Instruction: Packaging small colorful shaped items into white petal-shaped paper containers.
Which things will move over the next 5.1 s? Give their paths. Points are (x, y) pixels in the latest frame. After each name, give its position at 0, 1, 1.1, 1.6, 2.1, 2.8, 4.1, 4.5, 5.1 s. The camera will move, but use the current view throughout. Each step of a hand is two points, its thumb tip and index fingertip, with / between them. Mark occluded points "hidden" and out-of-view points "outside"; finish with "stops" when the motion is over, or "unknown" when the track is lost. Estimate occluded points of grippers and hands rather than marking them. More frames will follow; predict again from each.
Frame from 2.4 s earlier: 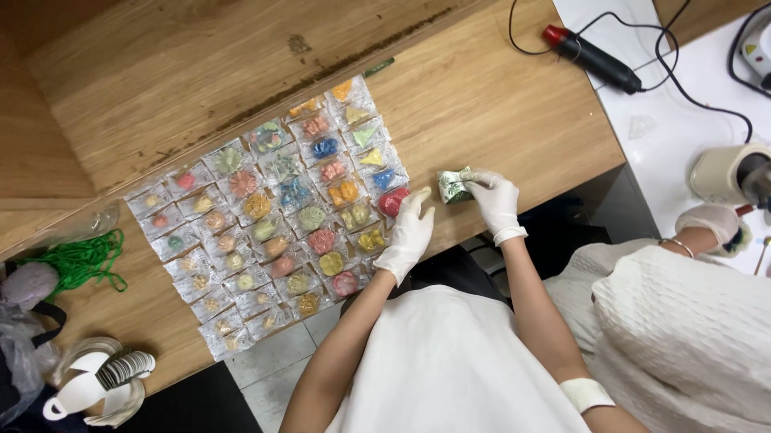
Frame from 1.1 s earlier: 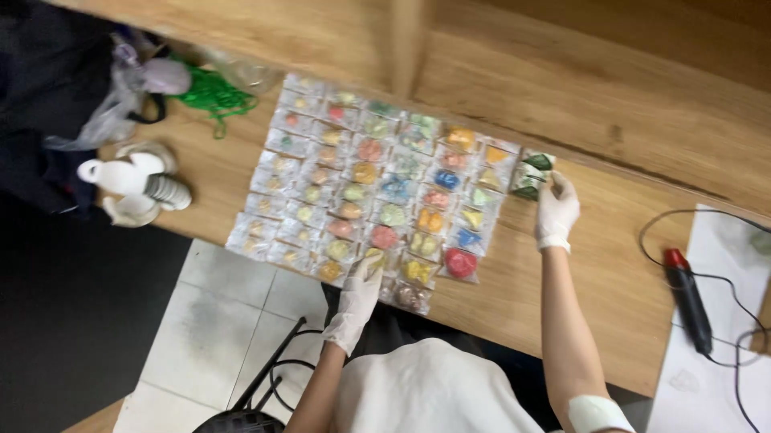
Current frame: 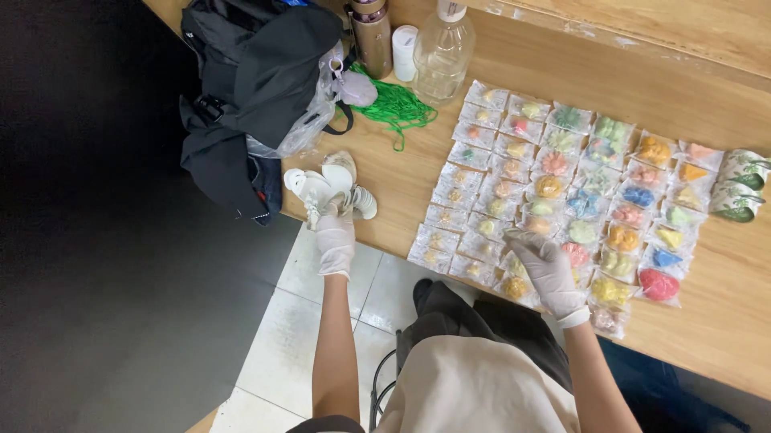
white petal-shaped paper container with green patterned outside: (320, 190) (596, 259) (616, 268) (611, 285) (600, 291) (512, 235) (636, 292) (656, 292) (719, 287)
red shaped item in clear wrapper: (658, 285) (658, 285) (658, 285) (658, 285) (658, 285) (621, 265) (752, 325) (727, 308) (737, 304)
left hand: (346, 203)/(343, 193) (575, 313)/(593, 303) (626, 346)/(644, 306) (553, 278)/(556, 258) (617, 264)/(619, 251) (524, 236)/(517, 228) (630, 277)/(631, 271) (636, 284)/(639, 272) (719, 288)/(714, 263)
right hand: (513, 246)/(510, 237) (622, 288)/(614, 283) (642, 290)/(630, 287) (678, 278)/(664, 277) (654, 279)/(642, 281) (634, 257)/(627, 271) (760, 323)/(761, 325) (718, 305)/(737, 311) (731, 304)/(744, 301)

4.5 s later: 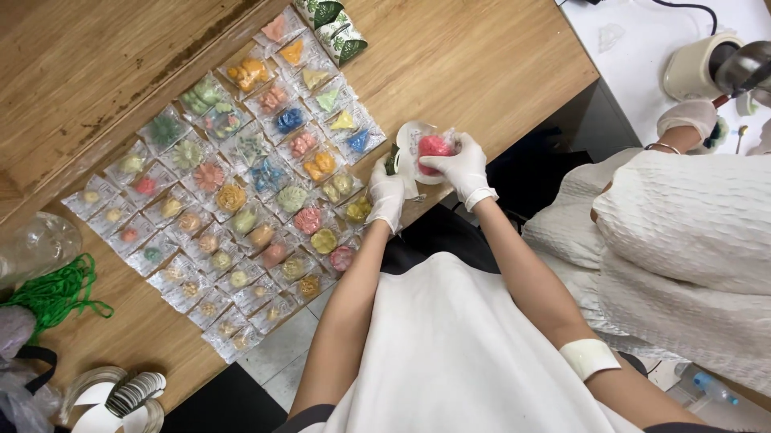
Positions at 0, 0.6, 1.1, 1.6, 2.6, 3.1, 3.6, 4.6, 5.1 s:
red shaped item in clear wrapper: (434, 150) (423, 154) (418, 160) (415, 163) (411, 157) (408, 155) (406, 155) (405, 163) (409, 162)
left hand: (397, 169)/(391, 156) (400, 158)/(380, 142) (391, 156)/(394, 150) (395, 157)/(393, 151) (399, 145)/(392, 151) (396, 155)/(394, 148) (397, 189)/(386, 183) (390, 147)/(364, 127) (386, 160)/(362, 142)
right hand: (423, 158)/(443, 142) (417, 162)/(428, 143) (423, 164)/(420, 143) (422, 163)/(416, 150) (408, 159)/(428, 147) (409, 157)/(425, 150) (420, 122)/(433, 75) (429, 192)/(450, 181) (403, 160)/(435, 150)

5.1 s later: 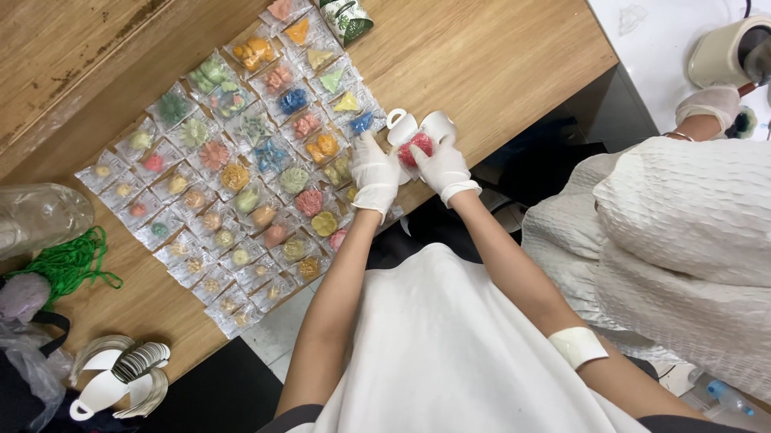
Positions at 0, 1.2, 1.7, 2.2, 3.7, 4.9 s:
white petal-shaped paper container with green patterned outside: (417, 148) (411, 141) (410, 146) (411, 145) (424, 154) (424, 163)
left hand: (394, 147)/(370, 129) (425, 154)/(406, 137) (410, 156)/(407, 146) (413, 155)/(408, 143) (420, 171)/(415, 131) (428, 164)/(421, 145)
right hand: (411, 147)/(444, 137) (407, 146)/(425, 123) (418, 159)/(422, 132) (414, 159)/(417, 125) (440, 161)/(448, 149) (431, 162)/(428, 151)

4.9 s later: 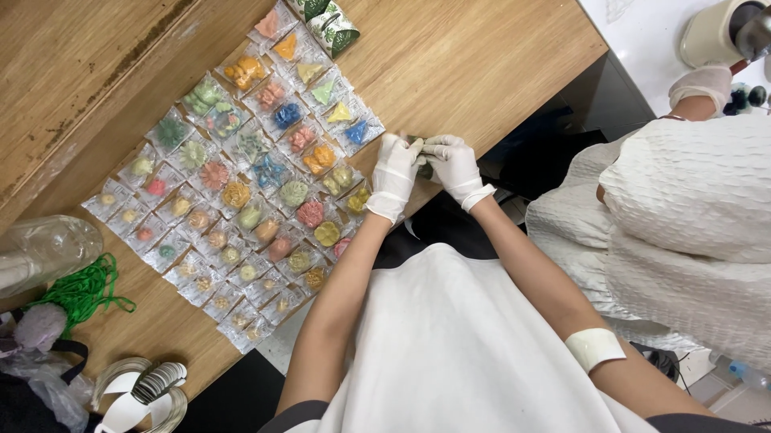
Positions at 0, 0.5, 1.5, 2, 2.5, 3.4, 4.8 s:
left hand: (424, 158)/(416, 140) (416, 157)/(415, 157) (414, 165)/(422, 160) (403, 185)/(386, 143) (409, 181)/(411, 142) (416, 163)/(423, 156) (418, 156)/(418, 150)
right hand: (427, 156)/(423, 145) (427, 160)/(425, 149) (428, 170)/(425, 156) (428, 170)/(425, 158) (428, 169)/(427, 161) (434, 158)/(431, 145) (436, 153)/(431, 143)

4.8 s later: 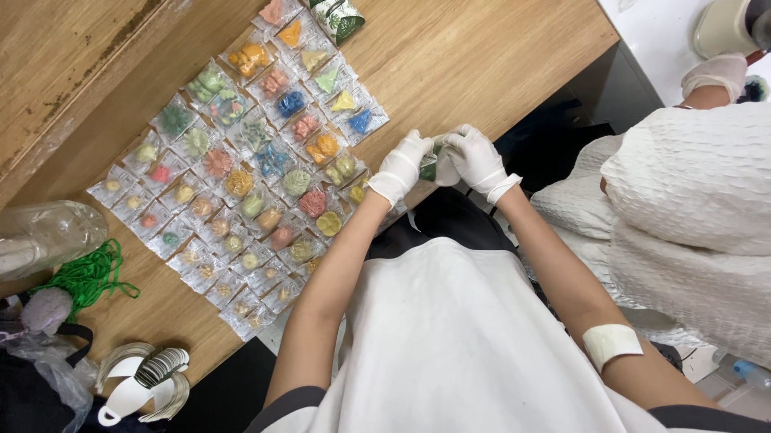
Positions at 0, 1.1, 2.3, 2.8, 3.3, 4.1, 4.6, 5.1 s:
white petal-shaped paper container with green patterned outside: (434, 160) (431, 145) (428, 151) (428, 149) (429, 147) stops
left hand: (425, 153)/(425, 147) (436, 189)/(401, 133) (415, 162)/(406, 150) (414, 158)/(413, 146) (410, 149)/(409, 129) (426, 156)/(425, 124) (428, 156)/(428, 125) (432, 148)/(431, 140)
right hand: (442, 149)/(437, 139) (439, 154)/(440, 146) (432, 156)/(434, 149) (429, 162)/(433, 141) (430, 161)/(431, 132) (436, 156)/(441, 137) (445, 146)/(442, 142) (443, 146)/(444, 144)

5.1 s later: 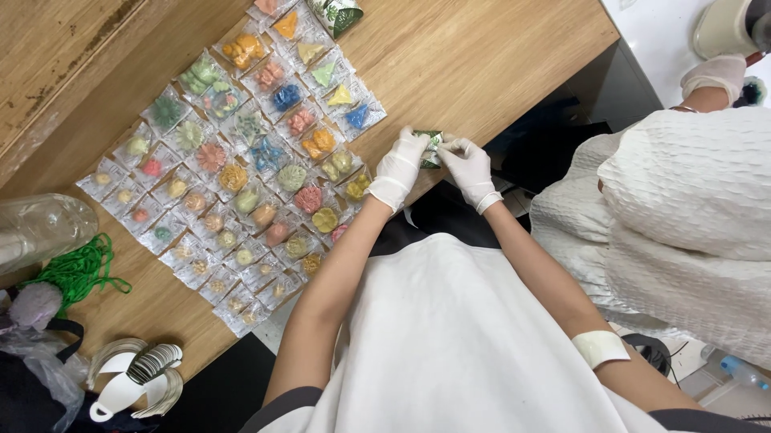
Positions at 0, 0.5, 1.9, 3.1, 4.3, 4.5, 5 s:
left hand: (428, 151)/(426, 143) (436, 140)/(420, 136) (429, 148)/(429, 143) (431, 152)/(432, 146) (514, 210)/(509, 210) (525, 239)/(523, 239) (412, 168)/(388, 118)
right hand: (438, 149)/(440, 148) (439, 150)/(441, 152) (440, 148)/(442, 151) (436, 149)/(443, 154) (537, 96)/(514, 73) (547, 108)/(503, 92) (436, 181)/(448, 112)

